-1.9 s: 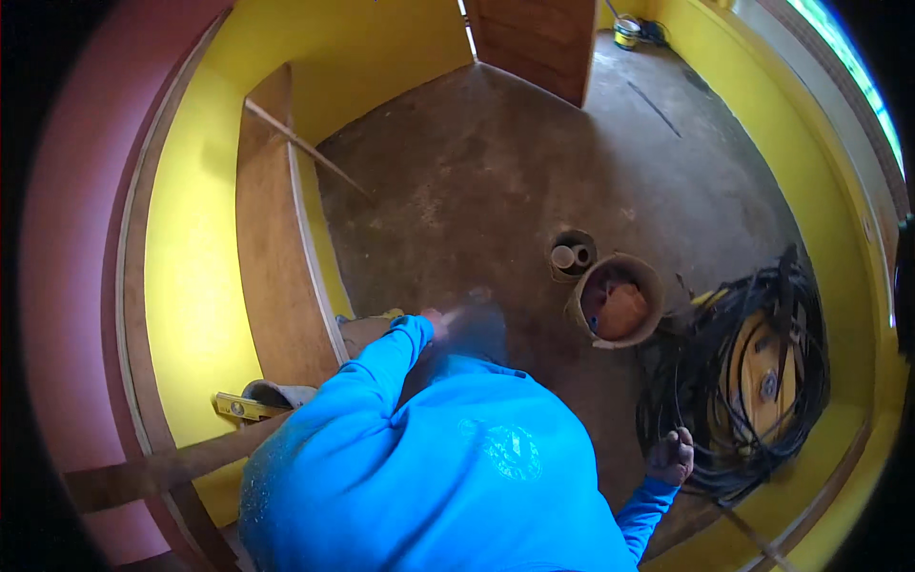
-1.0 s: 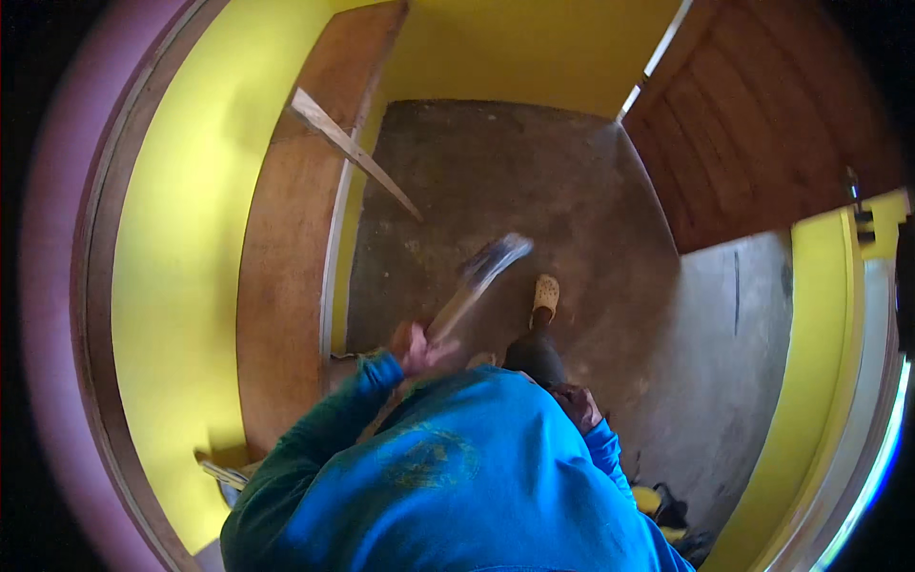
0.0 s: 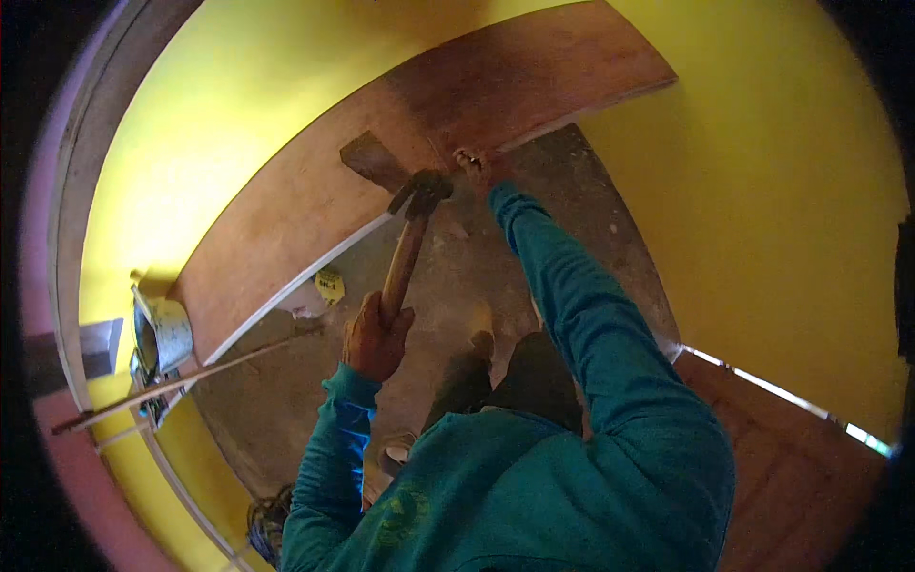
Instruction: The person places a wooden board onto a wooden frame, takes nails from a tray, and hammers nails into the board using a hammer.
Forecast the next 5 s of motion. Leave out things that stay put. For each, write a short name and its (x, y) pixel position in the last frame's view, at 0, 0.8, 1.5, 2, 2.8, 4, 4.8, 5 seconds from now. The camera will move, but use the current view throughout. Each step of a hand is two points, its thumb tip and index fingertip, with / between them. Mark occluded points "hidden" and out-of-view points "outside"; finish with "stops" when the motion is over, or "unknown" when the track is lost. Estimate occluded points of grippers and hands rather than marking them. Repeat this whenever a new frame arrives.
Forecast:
claw hammer with wooden handle: (406, 255) (430, 192) (408, 210) (413, 204) (415, 229) (413, 194) (409, 209) (419, 181)
small metal nail: (465, 156) (437, 171) (429, 173) hidden hidden hidden hidden hidden
left hand: (407, 317)/(382, 310) (436, 241)/(416, 245) (431, 265)/(407, 265) (426, 257)/(407, 252) (441, 281)/(421, 280) (428, 235)/(408, 234) (413, 251)/(395, 244) (435, 236)/(414, 225)
right hand: (459, 158)/(458, 155) (434, 176)/(432, 167) (454, 153)/(454, 138) (449, 152)/(451, 137) (475, 148)/(492, 144) (470, 145)/(491, 150) (453, 152)/(476, 152) (480, 142)/(494, 147)

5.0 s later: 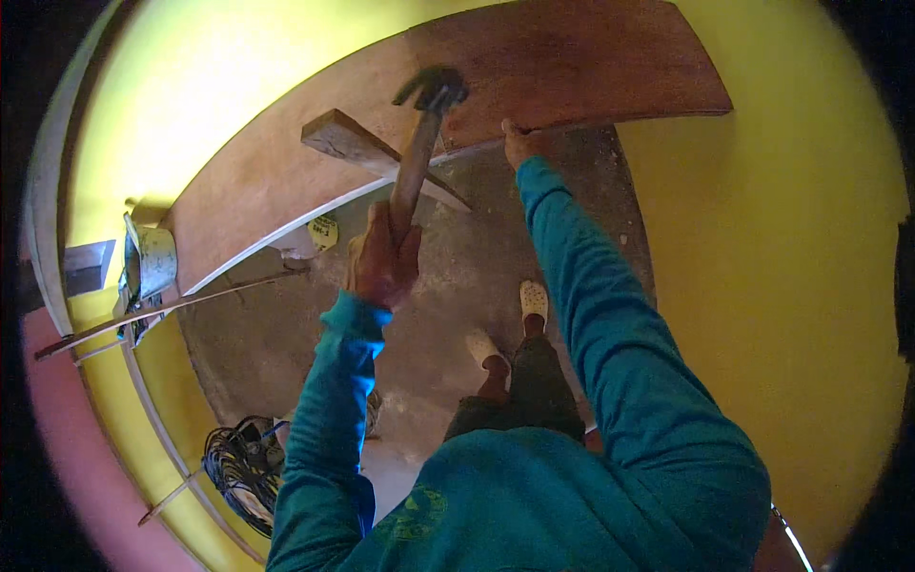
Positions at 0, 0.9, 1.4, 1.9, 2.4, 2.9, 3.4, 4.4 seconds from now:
claw hammer with wooden handle: (415, 160) (414, 159) (407, 153) (412, 182) (413, 189) (412, 181) (430, 178) (432, 173)
left hand: (419, 226)/(398, 209) (418, 219)/(397, 203) (417, 217)/(395, 207) (418, 232)/(399, 223) (415, 230)/(394, 221) (409, 239)/(392, 227) (424, 227)/(409, 222) (430, 244)/(416, 227)
right hand: (511, 120)/(528, 128) (477, 124)/(490, 143) (463, 130)/(476, 143) (469, 126)/(482, 138) (465, 125)/(476, 137) (464, 122)/(478, 130) (482, 126)/(496, 135) (485, 129)/(496, 142)

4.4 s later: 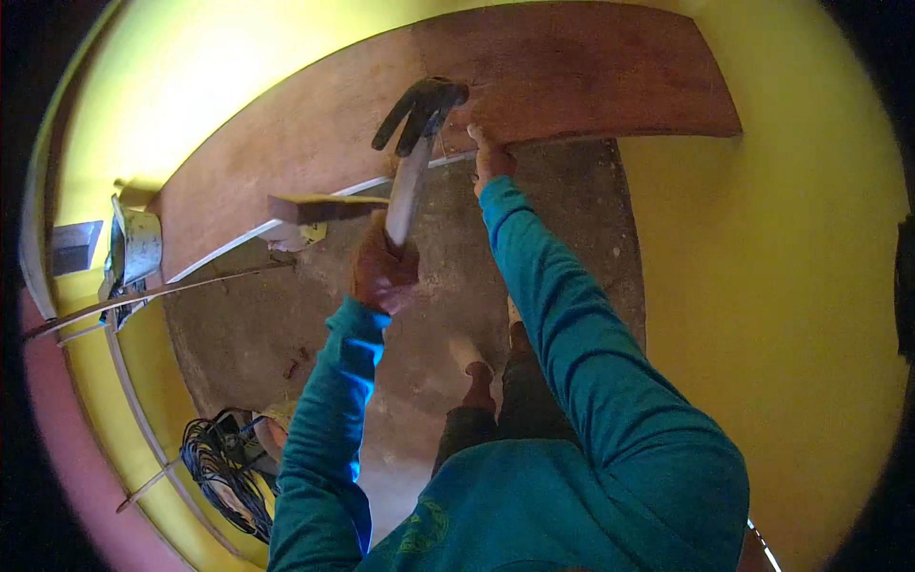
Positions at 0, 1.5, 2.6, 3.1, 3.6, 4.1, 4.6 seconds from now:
claw hammer with wooden handle: (410, 172) (413, 406) (433, 340) (439, 297) (446, 270) (421, 327) (414, 361)
long wooden post: (355, 207) (320, 190) (326, 211) (331, 212) (337, 211) (334, 213) (382, 187)
left hand: (405, 246)/(391, 228) (432, 437)/(421, 433) (422, 326)/(437, 330) (445, 294)/(452, 285) (461, 285)/(465, 284) (430, 326)/(431, 325) (435, 366)/(436, 366)
right hand: (470, 128)/(481, 142) (273, 202)/(287, 169) (260, 218)/(288, 167) (251, 185)/(290, 143) (258, 176)/(302, 136) (279, 209)/(298, 162) (383, 167)/(383, 116)

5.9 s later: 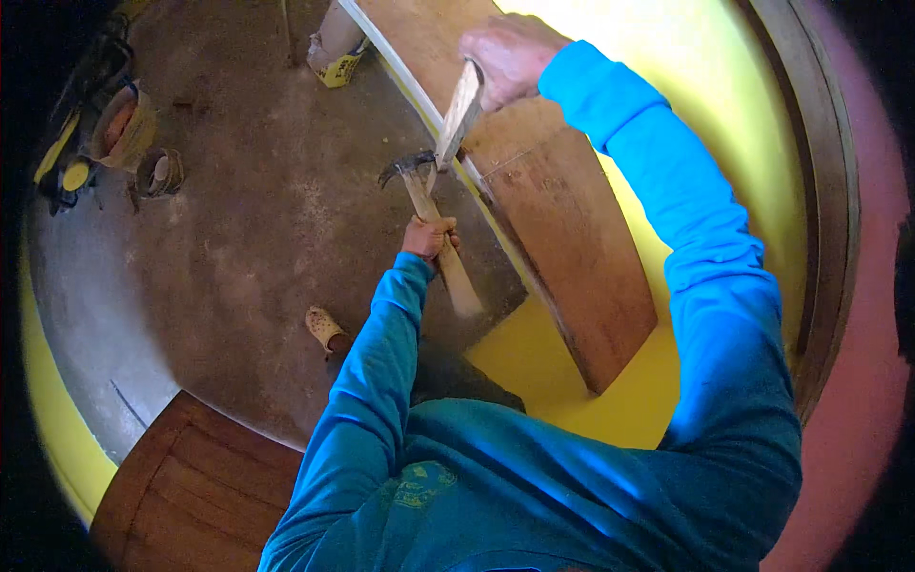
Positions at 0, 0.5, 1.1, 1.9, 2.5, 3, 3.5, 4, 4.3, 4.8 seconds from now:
claw hammer with wooden handle: (432, 222) (433, 226) (447, 219) (442, 240) (351, 268) (293, 274) (286, 279) (298, 269) (411, 271) (412, 253)
long wooden post: (453, 129) (444, 123) (432, 117) (451, 127) (457, 129) (458, 131) (460, 138) (474, 138) stops
left hand: (455, 221)/(448, 225) (458, 224)/(447, 225) (475, 214)/(472, 221) (458, 245)/(443, 241) (378, 253)/(360, 251) (333, 248)/(330, 249) (327, 255)/(332, 259) (339, 243)/(334, 243) (432, 274)/(420, 266) (447, 250)/(440, 252)
right hand: (497, 96)/(493, 73) (468, 97)/(450, 65) (412, 92)/(421, 55) (458, 92)/(468, 79) (463, 95)/(479, 77) (469, 103)/(480, 85) (480, 112)/(491, 92) (506, 113)/(515, 90) (519, 121)/(527, 92) (514, 121)/(521, 88)

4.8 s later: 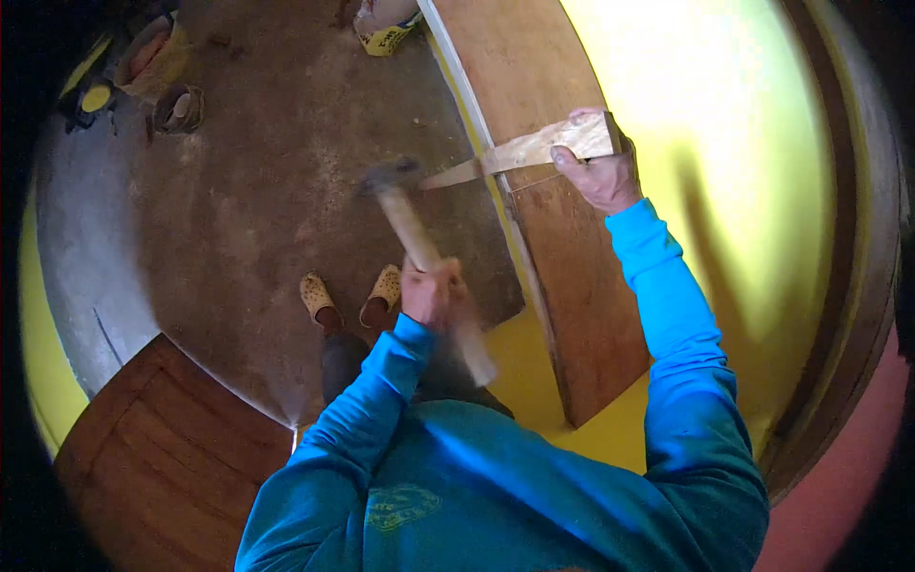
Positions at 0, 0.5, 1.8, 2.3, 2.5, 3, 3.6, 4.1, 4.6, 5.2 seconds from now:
claw hammer with wooden handle: (422, 255) (322, 275) (300, 189) (300, 192) (305, 203) (367, 245) (578, 57) (629, 94) (627, 111) (647, 122)
long wooden post: (512, 154) (506, 151) (513, 140) (516, 136) (515, 140) (515, 140) (515, 140) (520, 154) (526, 148) (545, 134)
left hand: (458, 259)/(450, 259) (344, 295)/(330, 286) (278, 239)/(269, 214) (273, 245)/(271, 219) (268, 251)/(267, 226) (320, 281)/(326, 255) (592, 113)/(591, 67) (597, 115)/(594, 114) (601, 124)/(599, 117) (576, 128)/(609, 134)
right hand: (557, 149)/(572, 116) (507, 223)/(512, 217) (534, 127)/(553, 147) (534, 140)/(557, 152) (527, 232)/(536, 234) (470, 327)/(461, 331) (471, 337)/(465, 344) (459, 328)/(450, 329) (458, 306)/(452, 314) (458, 279)/(452, 287)

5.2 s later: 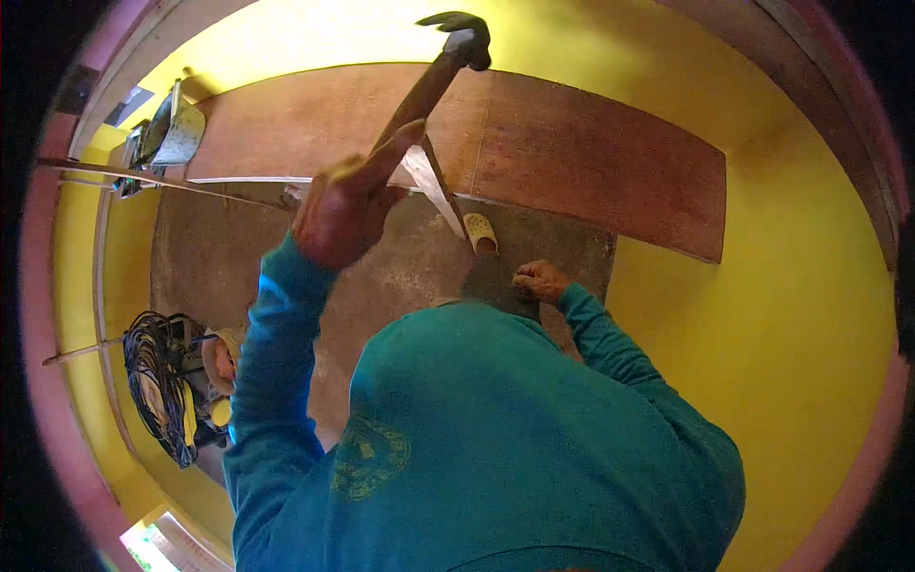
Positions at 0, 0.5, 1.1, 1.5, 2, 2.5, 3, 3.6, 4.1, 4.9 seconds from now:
claw hammer with wooden handle: (412, 114) (504, 231) (534, 196) (477, 132) (482, 139) (491, 103) (482, 84) (483, 114) (481, 109) (437, 58)
left hand: (395, 192)/(408, 165) (498, 295)/(497, 291) (546, 235)/(542, 229) (502, 200)/(470, 174) (501, 199)/(476, 177) (497, 165)/(476, 139) (508, 159)/(478, 143) (489, 159)/(474, 144) (491, 158)/(475, 142) (507, 140)/(486, 134)
right hand: (517, 278)/(521, 286) (520, 277)/(512, 274) (552, 229)/(547, 224) (531, 77)/(532, 82) (502, 73)/(504, 75) (501, 74)/(509, 78) (540, 99)/(542, 88) stops

